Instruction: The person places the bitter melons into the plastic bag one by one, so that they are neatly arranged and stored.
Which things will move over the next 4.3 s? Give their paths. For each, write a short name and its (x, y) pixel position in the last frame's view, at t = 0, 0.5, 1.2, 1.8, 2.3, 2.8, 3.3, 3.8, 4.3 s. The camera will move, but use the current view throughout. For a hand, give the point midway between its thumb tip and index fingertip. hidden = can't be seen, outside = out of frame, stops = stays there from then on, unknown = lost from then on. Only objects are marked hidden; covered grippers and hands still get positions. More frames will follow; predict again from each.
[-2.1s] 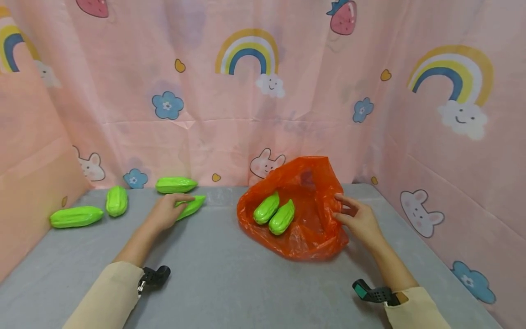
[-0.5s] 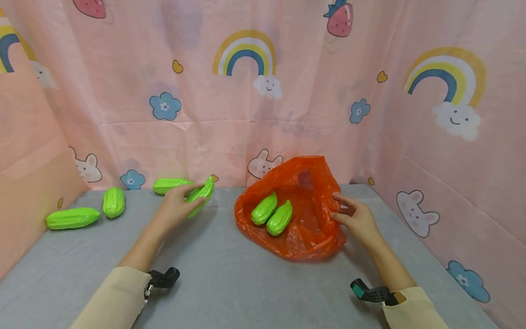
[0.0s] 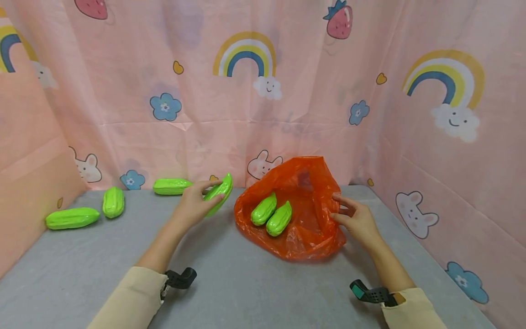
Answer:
green bitter melon: (218, 195) (237, 195) (270, 200) (289, 204) (295, 210) (299, 214) (304, 219) (305, 224) (301, 227)
left hand: (231, 188) (251, 188) (283, 190) (300, 194) (308, 202) (312, 205) (314, 210) (318, 217) (318, 224)

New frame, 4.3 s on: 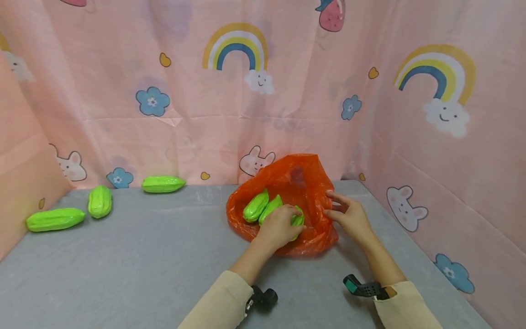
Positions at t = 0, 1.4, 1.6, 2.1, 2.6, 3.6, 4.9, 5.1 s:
green bitter melon: (294, 224) (285, 215) stops
left hand: (311, 220) (298, 211) (297, 211) (295, 206) (269, 194) (196, 178) (177, 183) (177, 184)

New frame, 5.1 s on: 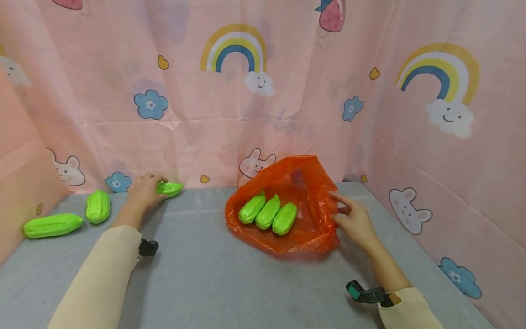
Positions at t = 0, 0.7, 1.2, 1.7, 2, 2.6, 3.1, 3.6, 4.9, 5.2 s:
green bitter melon: (164, 189) (163, 192) (163, 195) (166, 200) (170, 199) (185, 200) (187, 207) (186, 216) stops
left hand: (176, 187) (176, 190) (174, 191) (178, 191) (181, 190) (194, 189) (197, 196) (198, 204) (204, 210) (205, 208)

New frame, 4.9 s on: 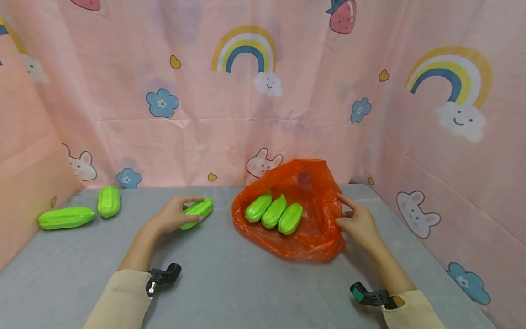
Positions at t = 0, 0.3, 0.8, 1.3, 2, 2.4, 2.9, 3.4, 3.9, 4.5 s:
green bitter melon: (196, 213) (196, 212) (199, 204) (205, 193) (228, 191) (243, 190) (255, 191) (262, 194) (266, 194) (268, 198)
left hand: (212, 208) (212, 206) (214, 199) (218, 190) (242, 188) (257, 188) (267, 191) (275, 194) (280, 194) (283, 196)

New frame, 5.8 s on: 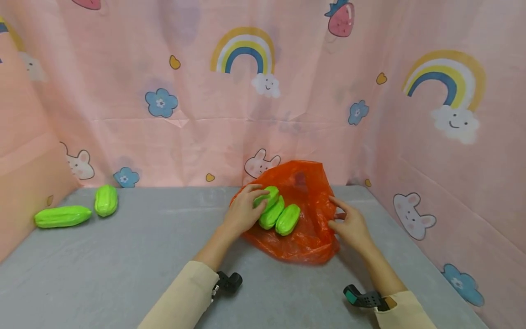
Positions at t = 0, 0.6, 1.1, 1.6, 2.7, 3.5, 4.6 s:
left hand: (276, 197) (248, 197) (222, 196) (193, 185) (155, 178) (135, 177) (115, 180)

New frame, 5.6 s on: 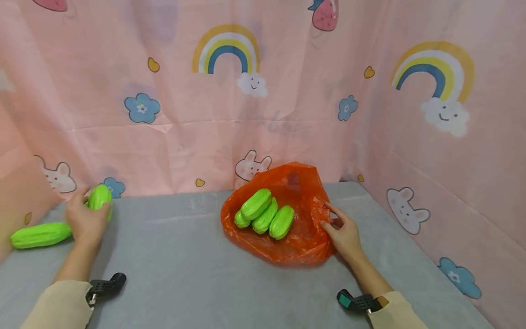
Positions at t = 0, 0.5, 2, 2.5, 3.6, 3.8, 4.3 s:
green bitter melon: (99, 205) (119, 214) (114, 210) (114, 206) (121, 190) (125, 187) (138, 183)
left hand: (108, 193) (129, 201) (125, 198) (125, 195) (135, 185) (140, 182) (153, 177)

